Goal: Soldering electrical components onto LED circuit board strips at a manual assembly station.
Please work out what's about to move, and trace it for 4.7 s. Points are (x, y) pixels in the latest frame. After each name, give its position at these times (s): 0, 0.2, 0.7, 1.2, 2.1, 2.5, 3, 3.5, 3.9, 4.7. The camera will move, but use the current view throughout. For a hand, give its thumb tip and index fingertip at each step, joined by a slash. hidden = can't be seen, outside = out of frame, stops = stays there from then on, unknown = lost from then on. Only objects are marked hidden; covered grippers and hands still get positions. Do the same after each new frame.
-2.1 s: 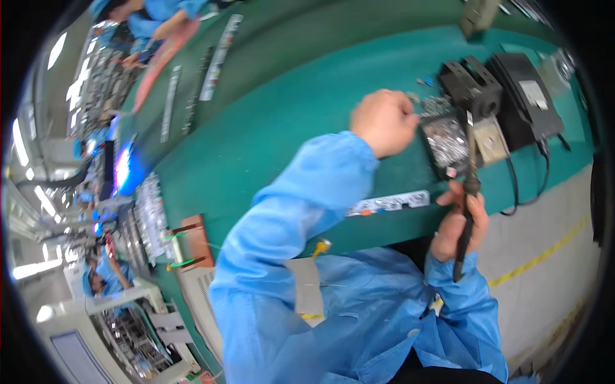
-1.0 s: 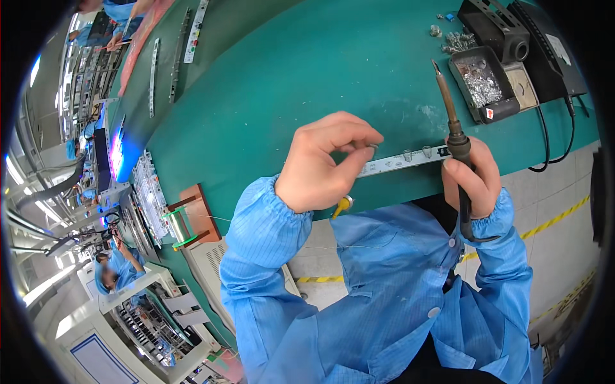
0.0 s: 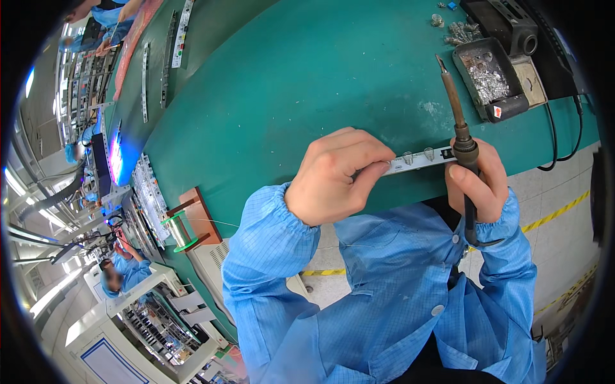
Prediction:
soldering iron with black handle: (464, 149) (464, 148) (462, 142) (459, 126) (405, 239) (487, 173) (420, 220) (418, 217) (413, 217) (432, 218)
white LED circuit board strip: (386, 167) (389, 167) (366, 170) (353, 154) (340, 167) stops
thin silver solder wire: (225, 224) (225, 224) (225, 224) (225, 224) (254, 258) (244, 225) (256, 202) (257, 201) stops
left hand: (379, 165)/(387, 159) (379, 171)/(388, 164) (381, 176)/(391, 165) (391, 206)/(398, 193) (401, 277)/(398, 275) (383, 226)/(382, 223) (370, 184)/(358, 191) (371, 181)/(360, 188) stops
right hand: (443, 177)/(449, 163) (443, 177)/(450, 162) (450, 165)/(450, 158) (453, 136)/(449, 119) (403, 273)/(403, 259) (471, 214)/(491, 185) (422, 232)/(417, 229) (421, 226)/(417, 223) (411, 229)/(415, 222) (431, 234)/(436, 223)

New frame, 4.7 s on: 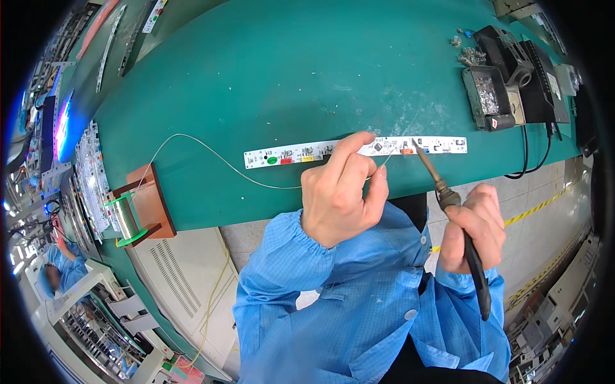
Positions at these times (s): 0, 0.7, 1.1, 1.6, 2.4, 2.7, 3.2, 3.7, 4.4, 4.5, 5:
soldering iron with black handle: (451, 204) (447, 136) (454, 150) (458, 141) (434, 201) (434, 201) (451, 203) (497, 154) (485, 151) (476, 140) (466, 139)
white LED circuit board strip: (357, 147) (367, 147) (382, 157) (398, 159) (385, 143) (380, 137) (384, 138) (396, 163) (385, 158) (379, 156) (364, 158)
thin silver solder wire: (250, 180) (222, 166) (222, 166) (222, 166) (222, 166) (222, 166) (222, 166) (222, 166) (222, 166) (222, 166) (261, 202)
left hand: (374, 167)/(366, 173) (365, 154)/(370, 134) (377, 164)/(392, 148) (381, 163)/(398, 154) unknown
right hand: (451, 219)/(455, 208) (431, 156)/(443, 131) (438, 159)/(450, 158) (438, 157)/(457, 147) (431, 213)/(436, 207) (431, 212)/(436, 206) (446, 212)/(452, 209) (483, 166)/(493, 145) (463, 157)/(481, 137) (458, 152)/(472, 131) (455, 152)/(463, 133)

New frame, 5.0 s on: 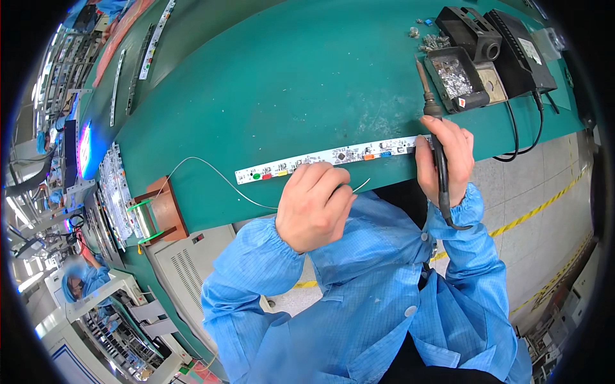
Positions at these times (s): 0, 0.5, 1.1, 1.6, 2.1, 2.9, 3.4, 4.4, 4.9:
soldering iron with black handle: (435, 125) (465, 142) (462, 140) (458, 136) (459, 135) (459, 135) (481, 137) (459, 134) (473, 146)
white LED circuit board strip: (333, 156) (338, 156) (340, 156) (339, 156) (339, 156) (339, 156) (330, 158) (307, 166) (335, 163)
thin silver solder wire: (250, 200) (267, 208) (270, 206) (269, 206) (269, 206) (268, 206) (265, 209) (274, 210) (274, 210)
left hand: (348, 199)/(343, 193) (394, 179)/(392, 180) (387, 170)/(382, 176) (388, 169)/(382, 177) (387, 170)/(381, 178) (390, 167)/(386, 171) (386, 169)/(383, 175) (244, 186)/(238, 176) (213, 190)/(209, 174)
right hand: (429, 141)/(429, 119) (480, 153)/(467, 131) (472, 140)/(460, 134) (469, 136)/(456, 131) (470, 135)/(456, 131) (471, 137)/(457, 131) (493, 145)/(485, 130) (444, 147)/(453, 123) (440, 156)/(469, 153)

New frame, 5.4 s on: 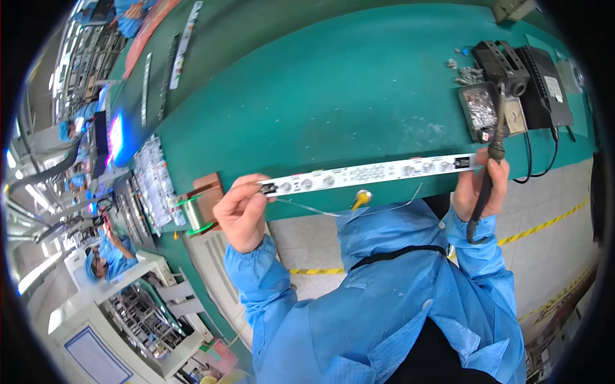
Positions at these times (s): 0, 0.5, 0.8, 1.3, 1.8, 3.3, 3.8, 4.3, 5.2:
soldering iron with black handle: (496, 154) (507, 149) (480, 147) (462, 152) (451, 156) (447, 150) (446, 149) (445, 151) (450, 153)
white LED circuit board strip: (370, 174) (203, 255) (244, 212) outside stops
left hand: (261, 199)/(257, 187) (256, 197)/(252, 184) (248, 149)/(258, 151) (240, 56)/(244, 52) (282, 64)/(288, 57) (283, 73)/(286, 55) (283, 81)/(281, 53) (244, 91)/(233, 31) unknown
right hand: (469, 164)/(491, 159) (480, 159)/(505, 155) (454, 157)/(478, 131) (444, 172)/(462, 152) (430, 169)/(448, 154) (430, 164)/(444, 152) (430, 163)/(443, 152) (432, 170)/(443, 151) (432, 173)/(447, 156)

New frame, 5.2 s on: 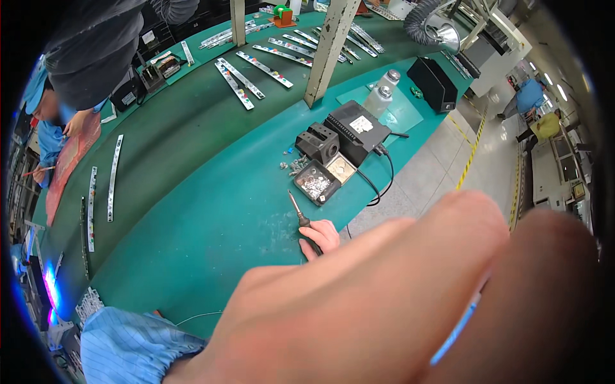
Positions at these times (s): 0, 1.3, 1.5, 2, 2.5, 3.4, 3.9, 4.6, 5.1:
soldering iron with black handle: (305, 224) (302, 223) (305, 222) (305, 224) (301, 227) (310, 226) (325, 202) (322, 212) (321, 212)
white LED circuit board strip: (234, 85) (234, 85) (234, 85) (234, 85) (234, 85) (234, 85) (234, 85) (224, 93) (225, 86)
left hand: (328, 230)/(333, 124) (385, 258)/(411, 216) (383, 266)/(406, 230) (396, 272)/(415, 255) (401, 282)/(412, 278) (280, 237)/(284, 238) (236, 172)/(245, 177) (229, 84)/(218, 92) (223, 85)/(216, 87)
right hand: (301, 242)/(303, 227) (306, 238)/(311, 224) (305, 238)/(307, 225) (308, 237)/(308, 227) (300, 242)/(301, 233) (308, 239)/(307, 226) (322, 215)/(323, 199) (318, 227)/(321, 213) (317, 230)/(320, 216)

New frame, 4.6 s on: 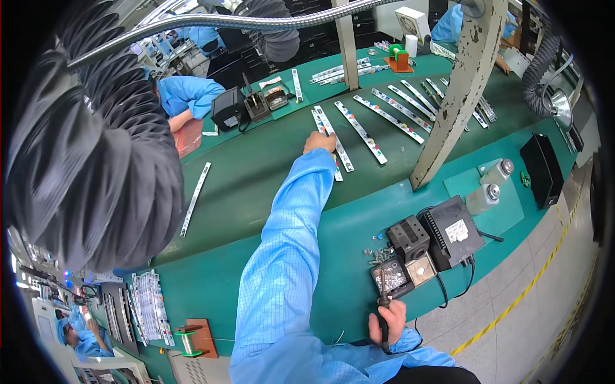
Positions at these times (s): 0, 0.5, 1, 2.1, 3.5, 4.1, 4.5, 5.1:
soldering iron with black handle: (383, 305) (382, 304) (379, 304) (381, 304) (388, 304) (449, 283) (436, 252) hidden
white LED circuit board strip: (327, 144) (329, 136) (324, 138) (296, 130) (261, 255) (271, 246) (265, 245) (216, 297)
white LED circuit board strip: (335, 138) (335, 138) (330, 140) (276, 267) stops
left hand: (333, 135)/(321, 140) (327, 134)/(320, 134) (329, 133)/(320, 135) (303, 135)/(298, 137) (265, 269)/(263, 263) (265, 251)/(258, 248) (257, 243)/(255, 237) (229, 316)/(216, 299)
right hand: (374, 316)/(380, 308) (373, 317)/(378, 310) (373, 313)/(376, 306) (374, 313)/(380, 305) (383, 304)/(390, 294) (456, 277)/(452, 273) (432, 246)/(429, 235) (458, 267)/(453, 243)

